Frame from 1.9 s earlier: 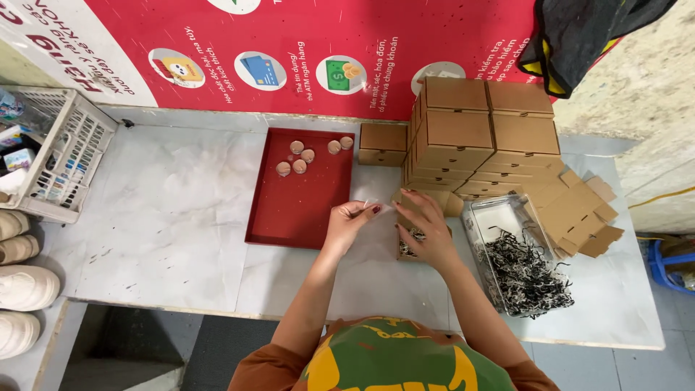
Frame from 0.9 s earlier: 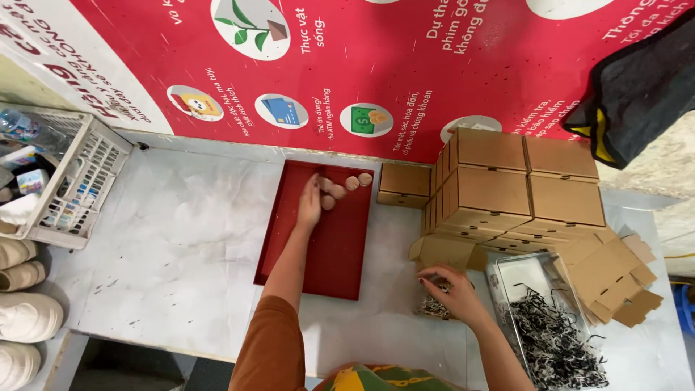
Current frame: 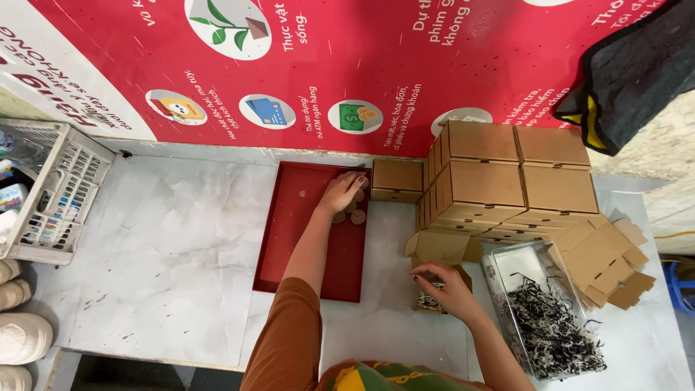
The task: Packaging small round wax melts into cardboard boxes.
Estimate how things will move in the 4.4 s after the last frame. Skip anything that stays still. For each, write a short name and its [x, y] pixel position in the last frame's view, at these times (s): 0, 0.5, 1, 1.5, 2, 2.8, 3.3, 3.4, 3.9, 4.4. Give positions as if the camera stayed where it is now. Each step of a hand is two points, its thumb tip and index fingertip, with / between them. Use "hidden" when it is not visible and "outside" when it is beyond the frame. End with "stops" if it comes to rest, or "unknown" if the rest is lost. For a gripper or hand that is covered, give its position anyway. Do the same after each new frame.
round pink wax melt: [363, 181] [354, 231] [356, 261] [356, 261] [350, 252] [332, 245] [398, 291] [411, 296] [452, 316] [472, 299]
round pink wax melt: [341, 216] [340, 234] [340, 250] stops
round pink wax melt: [357, 216] [351, 266] [350, 270] [349, 274] stops
round pink wax melt: [339, 216] [331, 249] [323, 282] stops
round pink wax melt: hidden [343, 256] [340, 261] [336, 265] [333, 270] stops
small clear plastic bag: [426, 277] [421, 280] [396, 291] [382, 303] [312, 240] [294, 243] [392, 286] [404, 291] [444, 286] [452, 284]
left hand: [360, 178]/[362, 171] [344, 224]/[355, 222] [392, 298]/[394, 287] [373, 291]/[369, 285] [299, 255]/[295, 251] [285, 259]/[284, 254] [384, 303]/[385, 298] [397, 308]/[398, 301] [429, 288]/[428, 277] [425, 279]/[424, 273]
right hand: [418, 280]/[412, 274] [416, 281]/[411, 274] [397, 300]/[397, 291] [399, 306]/[398, 302] [349, 265]/[341, 248] [331, 252]/[330, 233] [409, 287]/[392, 271] [420, 291]/[407, 276] [459, 299]/[454, 278] [487, 293]/[485, 285]

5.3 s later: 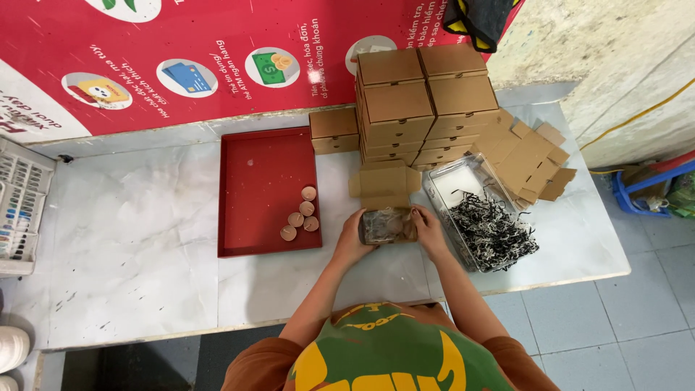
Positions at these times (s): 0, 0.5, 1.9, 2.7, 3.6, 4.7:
small brown cardboard box: [388, 225] [379, 231] [373, 208] [349, 193] [331, 117] [330, 112]
left hand: [379, 246]/[367, 210] [369, 256]/[332, 210] [359, 230]/[337, 190] [330, 209]/[317, 189] [314, 128]/[305, 119] [494, 185]/[500, 181]
right hand: [413, 211]/[410, 207] [412, 210]/[413, 191] [399, 211]/[401, 180] [371, 205]/[374, 187] [334, 161]/[334, 147] [507, 178]/[508, 170]

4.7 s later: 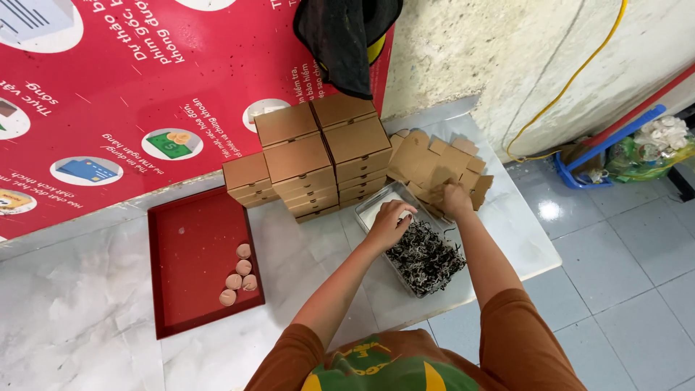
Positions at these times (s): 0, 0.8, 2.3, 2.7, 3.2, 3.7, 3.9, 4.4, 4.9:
small brown cardboard box: [437, 168] [406, 184] [324, 271] [321, 267] [322, 263] [329, 269] stops
bunch of black and white shredded paper: hidden hidden hidden hidden hidden hidden hidden [410, 227] [351, 218]
left hand: [409, 218]/[414, 213] [378, 218]/[385, 208] [313, 335]/[295, 266] [314, 318]/[296, 269] [311, 298]/[309, 291] [330, 276]/[323, 255] [365, 255]/[367, 235] [406, 225]/[409, 216] [335, 218]/[335, 209]
right hand: [432, 200]/[432, 192] [394, 249]/[389, 233] [348, 290]/[339, 248] [339, 283]/[339, 248] [341, 286]/[339, 277] [404, 243]/[417, 233] [411, 235]/[410, 225] [410, 241]/[424, 210] [419, 242]/[419, 232]

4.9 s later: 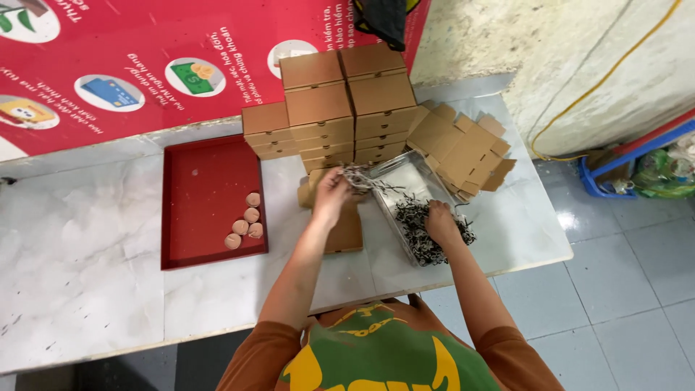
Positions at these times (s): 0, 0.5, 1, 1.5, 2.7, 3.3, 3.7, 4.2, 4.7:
bunch of black and white shredded paper: [364, 181] [318, 197] [327, 219] [328, 234] [343, 242] [336, 243] [327, 246] stops
left hand: [348, 180]/[349, 171] [296, 192]/[297, 184] [315, 215]/[318, 208] [322, 232]/[322, 222] [343, 246]/[346, 233] [319, 239]/[321, 239] [321, 257]/[318, 243] [320, 244]/[323, 234] [319, 247]/[321, 231]
right hand: [428, 218]/[430, 208] [379, 230]/[377, 195] [329, 243]/[324, 226] [331, 235]/[328, 225] [376, 213]/[362, 205] [349, 229]/[347, 223] [329, 235]/[328, 231] [343, 234]/[340, 213] [340, 238]/[334, 227]

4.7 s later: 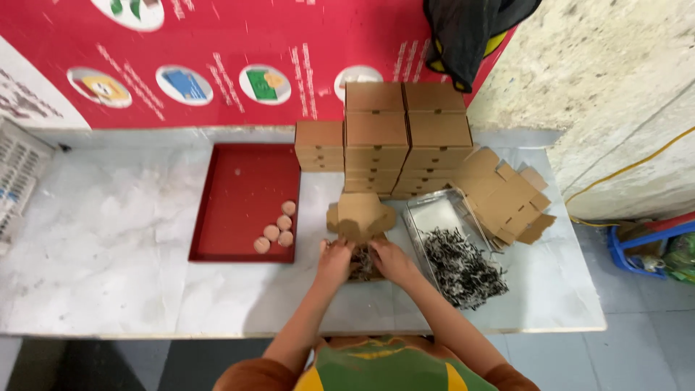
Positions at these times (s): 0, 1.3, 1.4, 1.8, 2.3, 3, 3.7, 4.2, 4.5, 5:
small clear plastic bag: hidden hidden hidden hidden hidden hidden hidden hidden [444, 211] [359, 217]
bunch of black and white shredded paper: [363, 263] [379, 254] [376, 256] [372, 244] [373, 252] [369, 252] [365, 253] [367, 259] [371, 261] [360, 261]
left hand: [351, 260]/[355, 245] [373, 257]/[376, 251] [371, 260]/[377, 252] [360, 255]/[363, 237] [369, 256]/[363, 256] [358, 266]/[356, 262] [379, 267]/[377, 259] [372, 260]/[368, 246] [373, 244]/[371, 227] [346, 213]/[353, 212]
right hand: [373, 255]/[368, 242] [395, 262]/[393, 233] [393, 257]/[391, 248] [389, 253]/[377, 238] [398, 262]/[399, 258] [388, 243]/[388, 238] [448, 242]/[458, 254] [427, 220]/[431, 215] [437, 213]/[436, 202] [373, 233]/[383, 202]

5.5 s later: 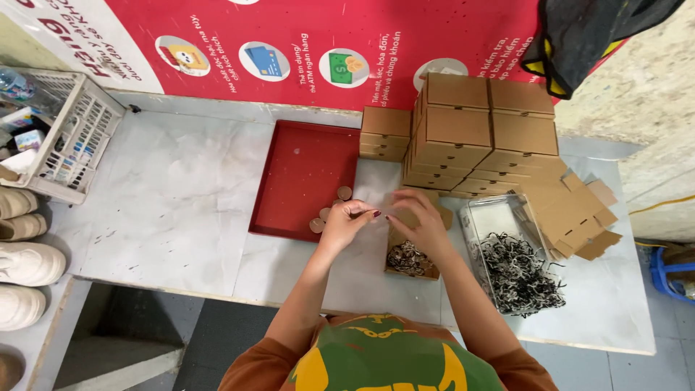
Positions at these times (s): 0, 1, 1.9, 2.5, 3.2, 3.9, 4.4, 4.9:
round pink wax melt: [326, 214] [326, 214] [367, 188] [396, 196] [429, 229] [427, 243] [416, 258] [406, 260]
small clear plastic bag: [382, 213] [328, 181] [313, 177] [396, 206] [418, 215] [423, 237] [411, 254] [401, 256]
bunch of black and white shredded paper: [408, 258] [408, 258] [408, 258] [408, 258] [408, 258] [408, 258] [401, 258] [390, 257]
left hand: [374, 213]/[376, 211] [305, 178]/[307, 176] [302, 187]/[304, 182] [388, 223]/[392, 218] [396, 212]/[392, 211] [407, 230]/[402, 228] [404, 281]/[391, 222] [389, 281]/[380, 228]
right hand: [390, 218]/[394, 206] [352, 216]/[352, 209] [368, 198]/[370, 180] [407, 206]/[403, 194] [443, 230]/[438, 228] [447, 241]/[449, 238] [434, 248]/[440, 240] [430, 237]/[443, 223]

